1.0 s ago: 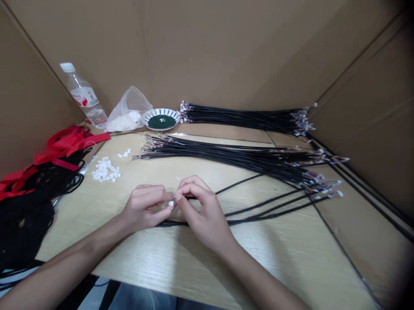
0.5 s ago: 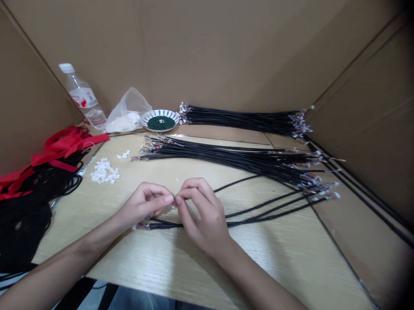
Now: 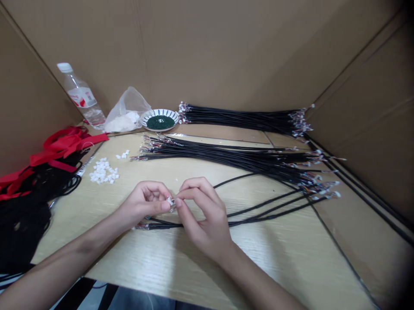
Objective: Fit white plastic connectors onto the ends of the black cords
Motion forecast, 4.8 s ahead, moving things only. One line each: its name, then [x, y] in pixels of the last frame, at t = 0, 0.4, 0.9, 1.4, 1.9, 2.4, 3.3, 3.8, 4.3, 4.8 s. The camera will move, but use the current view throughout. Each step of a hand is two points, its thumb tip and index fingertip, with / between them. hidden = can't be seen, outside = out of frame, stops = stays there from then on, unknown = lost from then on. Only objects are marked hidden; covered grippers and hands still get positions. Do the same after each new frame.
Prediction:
small white plastic connector: [170, 201] [170, 203] [169, 205] [168, 205] [169, 204] [169, 201] [166, 198] [167, 195] stops
black cord with wire ends: [243, 176] [243, 174] [243, 173] [241, 174] [243, 177] [245, 177] [249, 180] [247, 182] [245, 184] [245, 184]
left hand: [173, 204]/[170, 204] [172, 206]/[167, 205] [173, 209]/[165, 206] [173, 210]/[163, 207] [172, 206]/[165, 206] [169, 198]/[169, 202] [171, 193]/[168, 201] [167, 192]/[166, 195] [168, 188]/[168, 196] [168, 187]/[167, 197]
right hand: [180, 200]/[175, 204] [180, 203]/[175, 207] [182, 205]/[175, 212] [183, 206]/[173, 216] [181, 205]/[173, 211] [183, 203]/[175, 202] [179, 201]/[177, 203] [178, 199]/[176, 203] [174, 204]/[169, 207] [175, 204]/[171, 208]

